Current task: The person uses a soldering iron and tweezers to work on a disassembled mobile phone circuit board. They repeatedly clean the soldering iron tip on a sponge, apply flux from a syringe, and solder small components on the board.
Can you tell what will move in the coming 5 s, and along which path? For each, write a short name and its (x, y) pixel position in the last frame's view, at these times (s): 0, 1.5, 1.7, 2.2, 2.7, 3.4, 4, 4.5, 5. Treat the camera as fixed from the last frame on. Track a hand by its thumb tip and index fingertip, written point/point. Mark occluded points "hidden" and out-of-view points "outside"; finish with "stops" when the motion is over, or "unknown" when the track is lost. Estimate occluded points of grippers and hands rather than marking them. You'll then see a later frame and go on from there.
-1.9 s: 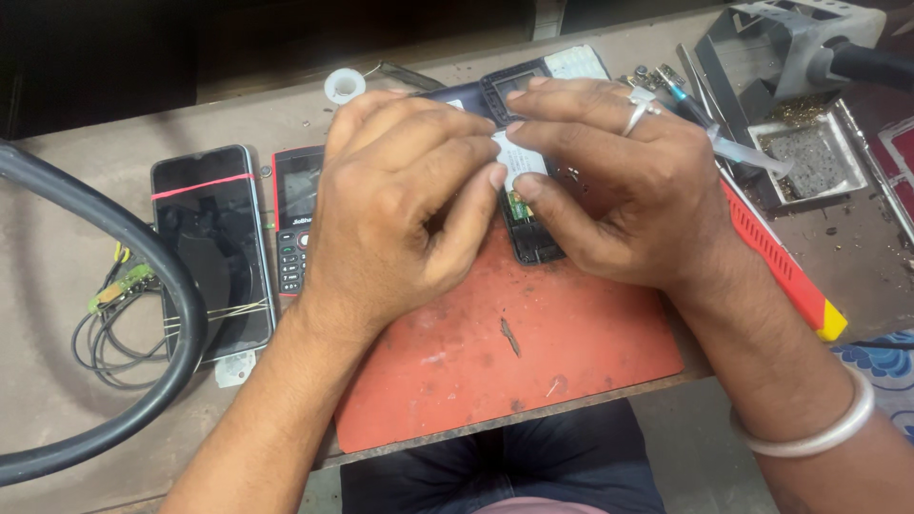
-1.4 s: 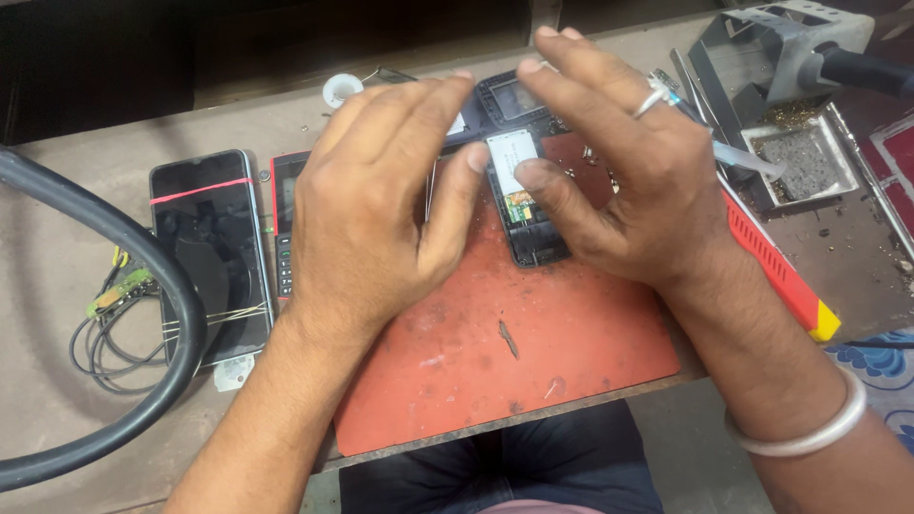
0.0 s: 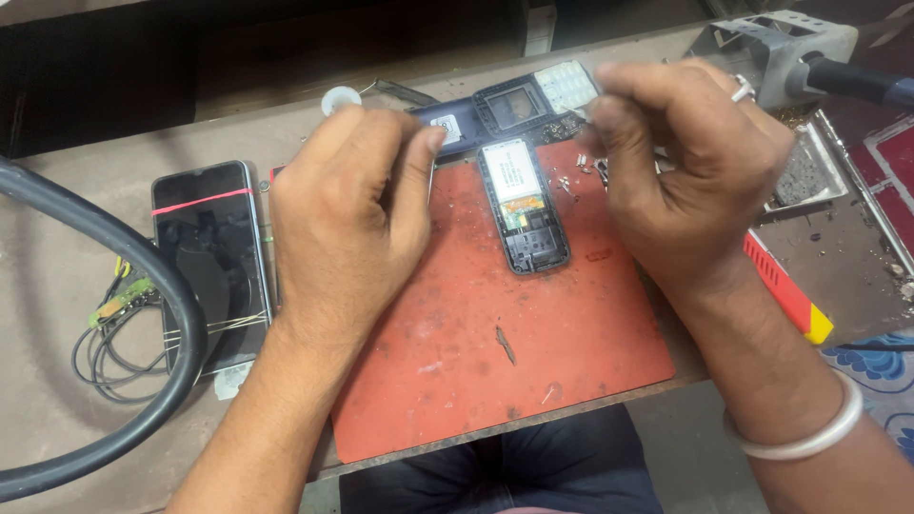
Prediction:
blue soldering iron: (877, 89) outside outside outside outside outside outside outside outside
left hand: (433, 123)/(415, 141) (792, 56)/outside (787, 65)/(854, 14) (764, 56)/(849, 20) (750, 63)/(847, 15) (723, 84)/(839, 16) (715, 94)/(835, 18) (720, 89)/(833, 20) (722, 90)/(835, 21)
right hand: (603, 99)/(610, 97) (896, 106)/outside outside outside outside outside outside outside outside

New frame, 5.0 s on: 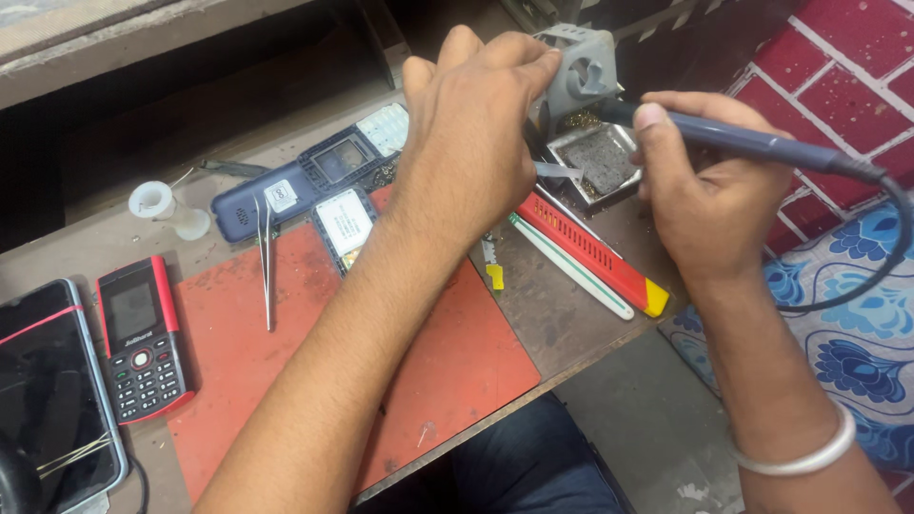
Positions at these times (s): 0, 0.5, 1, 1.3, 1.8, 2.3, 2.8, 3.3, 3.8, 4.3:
blue soldering iron: (721, 136) (721, 139) (715, 146) (714, 144) (729, 141) (709, 144) (726, 139) (717, 141) (703, 147) (723, 146)
right hand: (656, 129)/(652, 123) (647, 124)/(645, 110) (643, 126)/(639, 122) (639, 117)/(631, 121) (652, 112)/(643, 112) (641, 123)/(638, 108) (651, 103)/(643, 110) (645, 116)/(637, 113) (639, 118)/(635, 110) (654, 129)/(649, 115)

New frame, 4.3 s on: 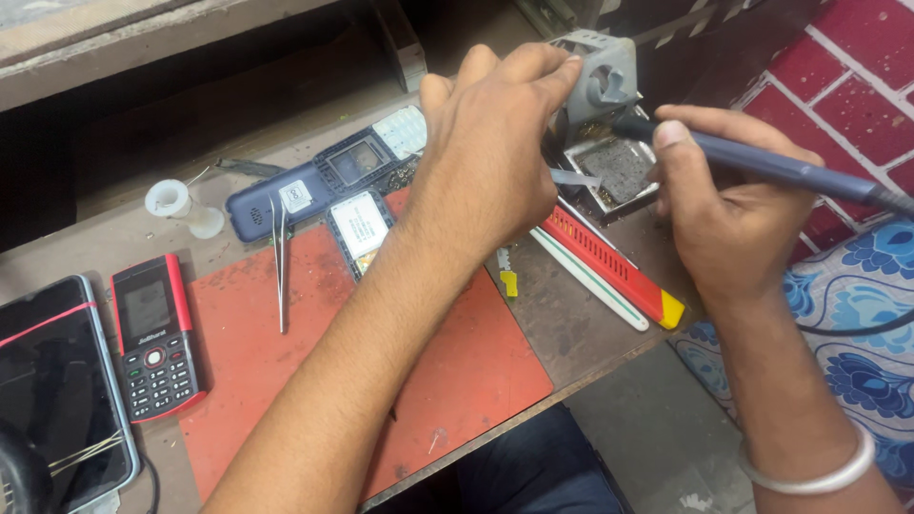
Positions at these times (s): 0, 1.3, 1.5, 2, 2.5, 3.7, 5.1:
blue soldering iron: (743, 157) (752, 151) (728, 155) (744, 157) (827, 152) (622, 167) (547, 193)
white plastic solder wire spool: (186, 210) (186, 210) (186, 210) (186, 210) (186, 210) hidden (299, 220)
left hand: (520, 144)/(577, 61) (522, 151)/(578, 62) (522, 151)/(578, 62) (522, 154)/(580, 63) (520, 154)/(576, 66) (301, 146)/(308, 19) (295, 244)/(285, 177)
right hand: (672, 137)/(667, 123) (685, 112)/(681, 105) (659, 138)/(647, 132) (680, 118)/(672, 109) (836, 128)/(799, 141) (580, 163)/(568, 130) (503, 186)/(492, 186)

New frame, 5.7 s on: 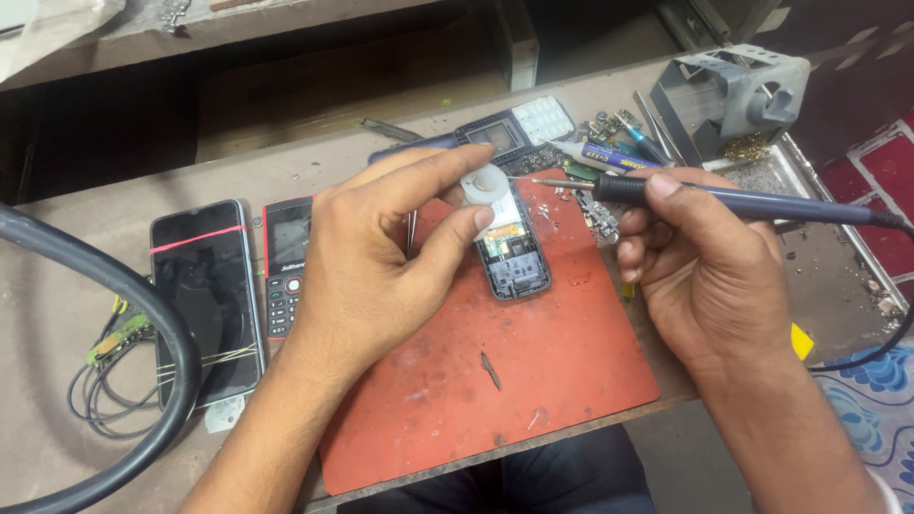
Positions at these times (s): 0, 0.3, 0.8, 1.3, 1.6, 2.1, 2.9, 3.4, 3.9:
white plastic solder wire spool: (483, 190) (484, 192) (485, 193) (483, 193) (482, 194) (480, 195) (324, 157) (331, 160) (331, 160)
curved metal tweezers: (411, 230) (411, 230) (411, 230) (411, 230) (411, 230) (411, 230) (411, 230) (411, 230) (413, 135)
left hand: (479, 215)/(483, 150) (483, 218)/(487, 153) (483, 218)/(487, 153) (481, 220)/(485, 155) (479, 221)/(483, 159) (479, 219)/(483, 154) (331, 166)/(319, 126) (413, 207)/(389, 193) (423, 165)/(409, 169)

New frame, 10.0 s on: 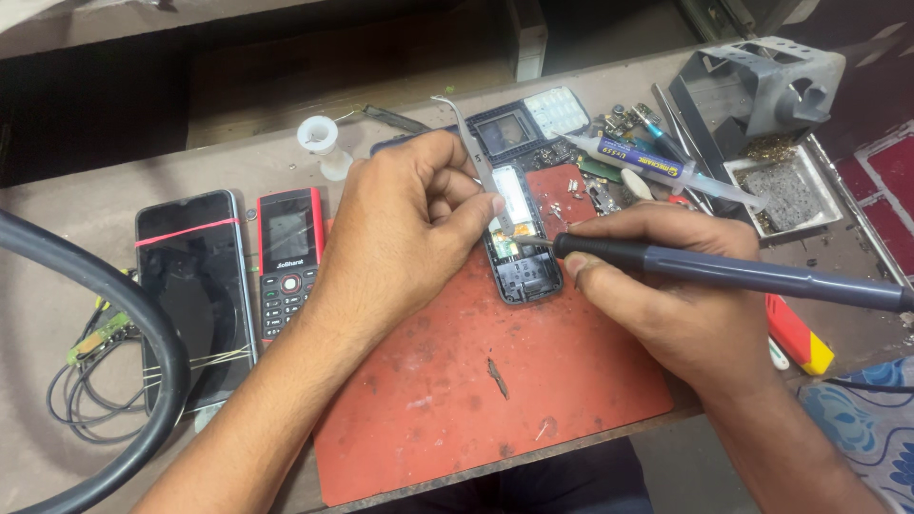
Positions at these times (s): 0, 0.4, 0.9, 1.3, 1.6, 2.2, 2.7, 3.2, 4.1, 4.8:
blue soldering iron: (706, 268) (708, 271) (712, 267) (709, 271) (709, 270) (711, 272) (715, 269) (717, 269) (724, 267) (814, 235)
curved metal tweezers: (478, 160) (480, 160) (481, 159) (484, 159) (483, 160) (483, 161) (482, 161) (483, 161) (485, 162) (439, 185)
left hand: (491, 201)/(482, 198) (493, 200)/(480, 196) (494, 200)/(475, 195) (498, 198)/(482, 199) (498, 198)/(485, 199) (498, 199)/(487, 197) (496, 197)/(480, 201) (496, 197)/(480, 201) (497, 199)/(481, 202) (426, 234)/(411, 211)
right hand: (578, 266)/(575, 239) (578, 266)/(575, 239) (585, 264)/(578, 235) (580, 266)/(576, 239) (578, 266)/(576, 241) (581, 266)/(578, 239) (589, 261)/(582, 234) (588, 264)/(581, 237) (595, 261)/(589, 235) (744, 203)/(739, 179)

